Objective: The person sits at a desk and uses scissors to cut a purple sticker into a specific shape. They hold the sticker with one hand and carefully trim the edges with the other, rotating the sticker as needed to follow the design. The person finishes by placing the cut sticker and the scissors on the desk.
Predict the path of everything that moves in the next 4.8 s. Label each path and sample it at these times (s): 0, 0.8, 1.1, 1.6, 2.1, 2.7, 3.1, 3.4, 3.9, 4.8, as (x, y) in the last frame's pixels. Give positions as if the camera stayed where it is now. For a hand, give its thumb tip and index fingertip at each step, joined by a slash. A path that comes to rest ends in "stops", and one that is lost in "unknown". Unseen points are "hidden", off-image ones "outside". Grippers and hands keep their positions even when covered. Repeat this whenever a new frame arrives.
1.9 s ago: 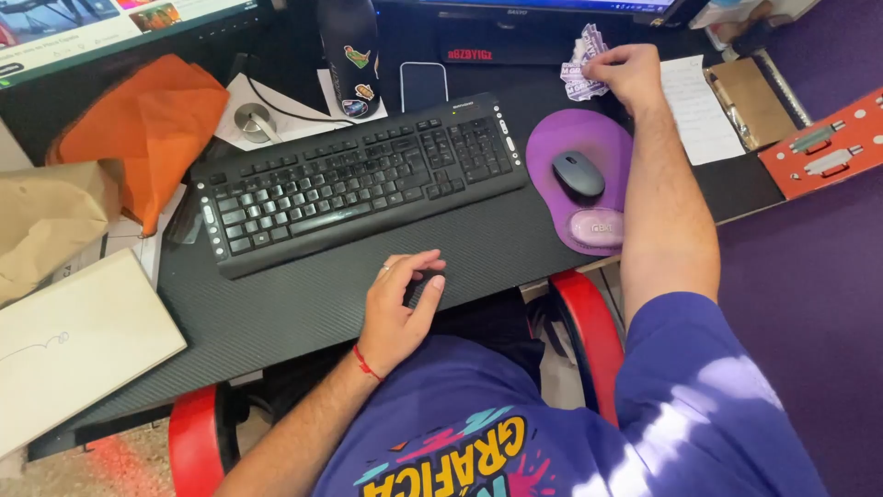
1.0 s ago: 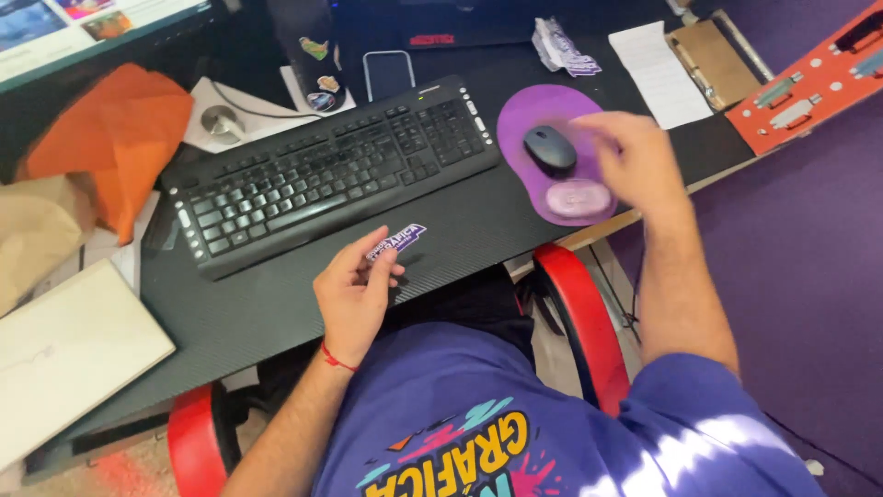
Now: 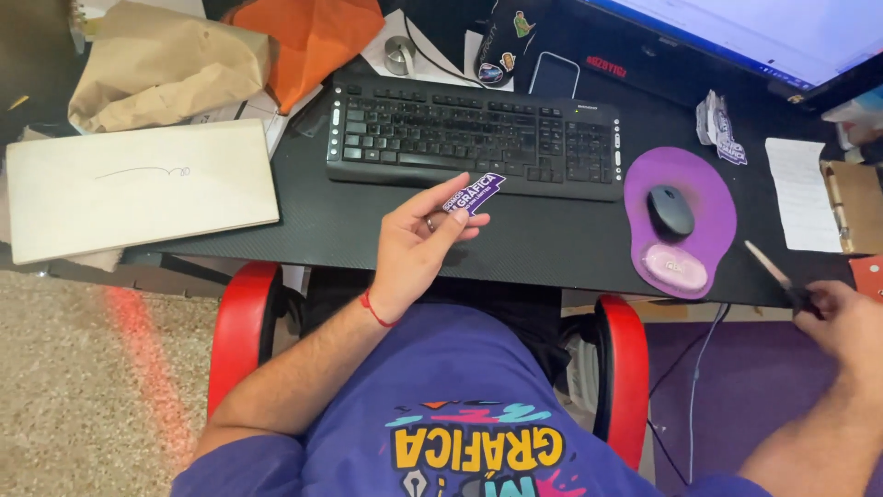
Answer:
purple sticker with white lettering: (473, 193) (515, 199) (519, 211) (515, 210) (514, 209) (511, 210) (510, 209) (509, 205) (507, 194) (489, 196)
scissors with black and red handles: (792, 287) (497, 263) (495, 257) (492, 254) (492, 252) (490, 253) (490, 253) (491, 253) (502, 240) (503, 235)
left hand: (465, 215)/(466, 177) (481, 213)/(472, 186) (486, 230)/(475, 204) (484, 228)/(475, 205) (483, 229)/(471, 206) (482, 226)/(472, 206) (481, 227)/(469, 204) (482, 212)/(478, 192) (486, 210)/(481, 184) (489, 214)/(481, 193)
right hand: (798, 315)/(806, 285) (487, 342)/(468, 264) (481, 327)/(467, 267) (479, 318)/(467, 263) (477, 316)/(465, 254) (473, 313)/(467, 250) (472, 310)/(469, 248) (474, 312)/(463, 256) (491, 300)/(476, 283) (490, 296)/(476, 284)

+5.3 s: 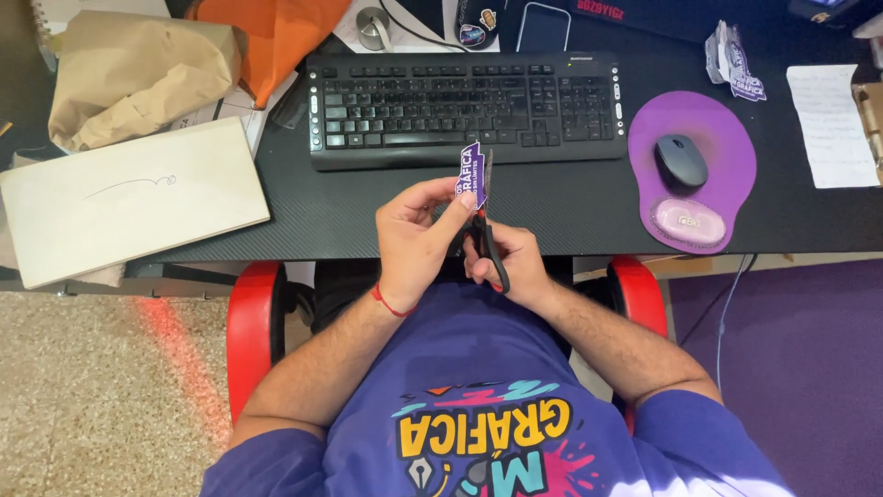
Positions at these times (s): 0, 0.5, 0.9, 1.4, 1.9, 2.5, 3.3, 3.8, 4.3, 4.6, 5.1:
purple sticker with white lettering: (472, 177) (471, 174) (470, 182) (472, 191) (475, 196) (478, 199) (483, 191) (480, 190) (465, 187) stops
left hand: (473, 197)/(464, 178) (475, 197)/(465, 177) (465, 173)/(464, 174) (467, 182)/(466, 186) (471, 187)/(470, 193) (475, 190)/(473, 196) (488, 197)/(486, 206) (487, 201)/(482, 205) (474, 190)/(471, 192) (467, 185)/(465, 183) (463, 183)/(462, 180)
right hand: (475, 273)/(473, 267) (465, 266)/(471, 261) (465, 274)/(475, 269) (463, 275)/(461, 248) (464, 275)/(464, 260) (465, 266)/(478, 268) (474, 252)/(473, 238) (476, 259)/(473, 241) (475, 267)/(465, 221) stops

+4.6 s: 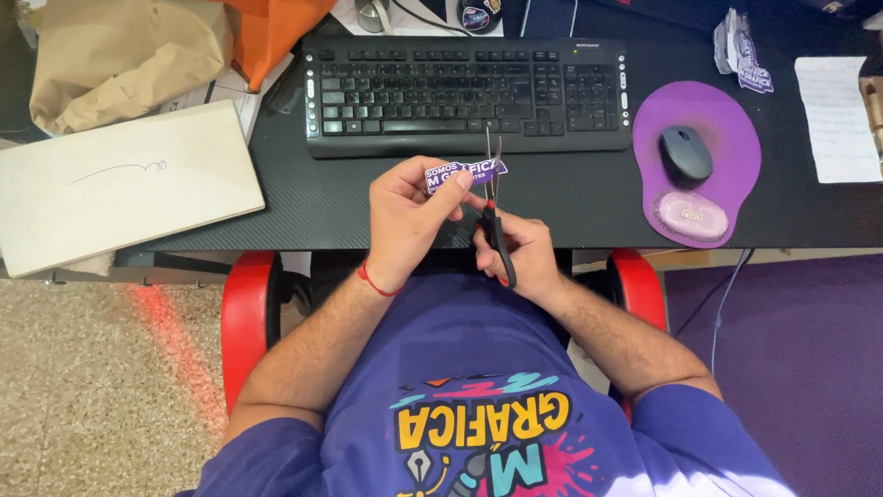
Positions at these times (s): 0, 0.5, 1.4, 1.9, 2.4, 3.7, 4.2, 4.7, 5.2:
purple sticker with white lettering: (464, 175) (461, 174) (467, 184) (481, 192) (489, 210) (483, 201) (465, 189) (456, 186) (445, 179)
scissors with black and red handles: (491, 206) (488, 207) (492, 210) (494, 211) (503, 212) (502, 197) (601, 121) (640, 89) (617, 93)
left hand: (470, 175)/(467, 173) (465, 173)/(463, 169) (473, 184)/(475, 184) (483, 187)/(484, 178) (491, 197)/(486, 181) (479, 187)/(475, 175) (459, 172)/(455, 167) (450, 172)/(446, 173) (444, 161)/(441, 159)
right hand: (472, 262)/(466, 205) (471, 261)/(464, 208) (477, 268)/(466, 213) (479, 270)/(472, 254) (478, 267)/(483, 261) (477, 242)/(477, 218) (574, 152)/(615, 102) (603, 130)/(648, 76) (588, 132)/(629, 81)

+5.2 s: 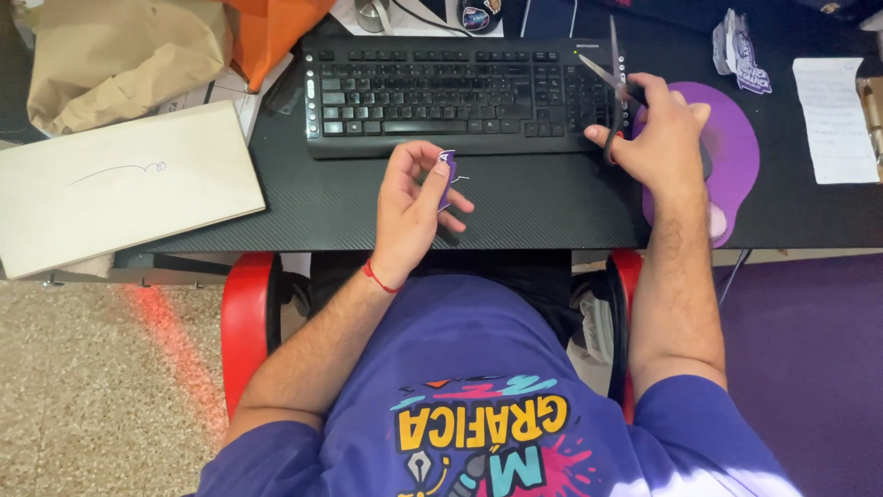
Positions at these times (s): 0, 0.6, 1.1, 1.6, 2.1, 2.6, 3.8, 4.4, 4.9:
purple sticker with white lettering: (447, 179) (448, 177) (448, 182) (440, 184) (448, 194) (456, 202) (455, 189) stops
scissors with black and red handles: (618, 94) (621, 94) (553, 177) (542, 178) (497, 230) stops
left hand: (446, 162)/(443, 160) (464, 175)/(458, 170) (470, 187)/(460, 159) (471, 186)/(470, 171) (484, 193)/(471, 175) (482, 199)/(474, 184) stops
right hand: (589, 133)/(629, 82) (592, 133)/(630, 84) (498, 226)/(511, 174) (481, 230)/(489, 175) (462, 290)/(456, 231) (462, 286)/(471, 268) (468, 293)/(471, 255) (464, 285)/(473, 248) (470, 294)/(472, 241)

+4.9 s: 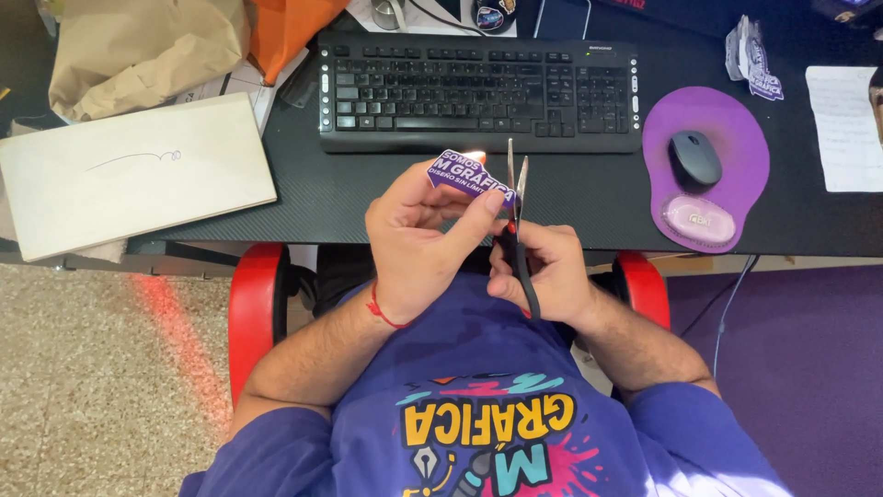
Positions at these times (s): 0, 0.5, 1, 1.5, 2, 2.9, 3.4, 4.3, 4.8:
purple sticker with white lettering: (470, 177) (469, 174) (474, 176) (475, 161) (478, 160) (531, 148) (544, 172) stops
left hand: (500, 195)/(483, 174) (496, 195)/(481, 168) (501, 199)/(489, 167) (481, 190)/(483, 192) (476, 185)/(476, 189) (491, 195)/(495, 192) (493, 203)/(494, 207) stops
right hand: (480, 288)/(483, 236) (482, 288)/(480, 235) (482, 280)/(483, 234) (483, 291)/(481, 244) (482, 292)/(479, 246) (484, 290)/(483, 244) (486, 305)/(491, 273) (494, 306)/(505, 285) (497, 307)/(510, 287)

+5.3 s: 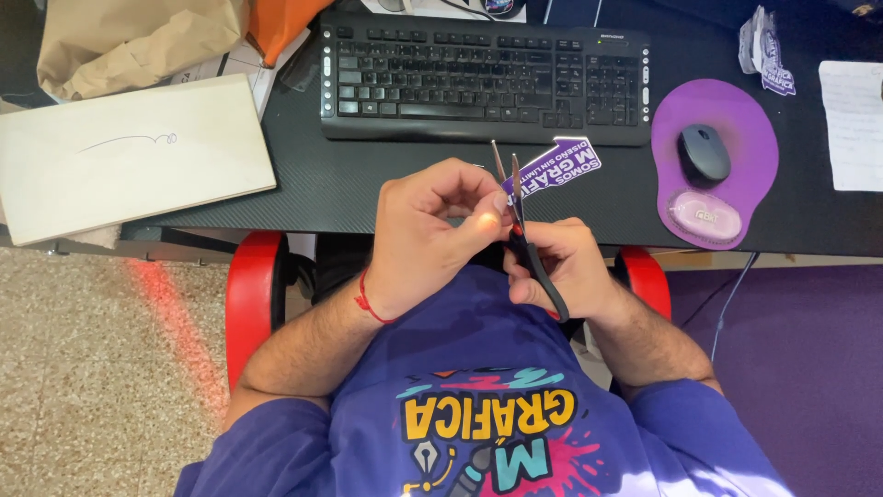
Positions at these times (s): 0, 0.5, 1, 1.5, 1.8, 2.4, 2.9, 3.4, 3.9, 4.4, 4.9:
purple sticker with white lettering: (553, 167) (555, 159) (544, 162) (503, 176) (503, 182) (502, 169) (504, 171) (507, 164) (514, 161) (526, 169) (527, 170)
left hand: (504, 197)/(502, 203) (505, 190)/(504, 193) (516, 196)/(508, 200) (524, 208)/(507, 219) (525, 207)/(513, 223) (516, 209)/(500, 213) (509, 190)/(491, 206) (506, 190)/(495, 203) (505, 186)/(495, 198) (516, 195)/(504, 212) (513, 197)/(500, 213)
right hand: (502, 300)/(513, 277) (503, 295)/(496, 258) (507, 302)/(493, 254) (510, 297)/(508, 269) (507, 292)/(514, 271) (502, 292)/(506, 262) (496, 287)/(496, 245) (496, 288)/(494, 246) (499, 288)/(492, 247) (504, 308)/(493, 257) (504, 304)/(497, 260)

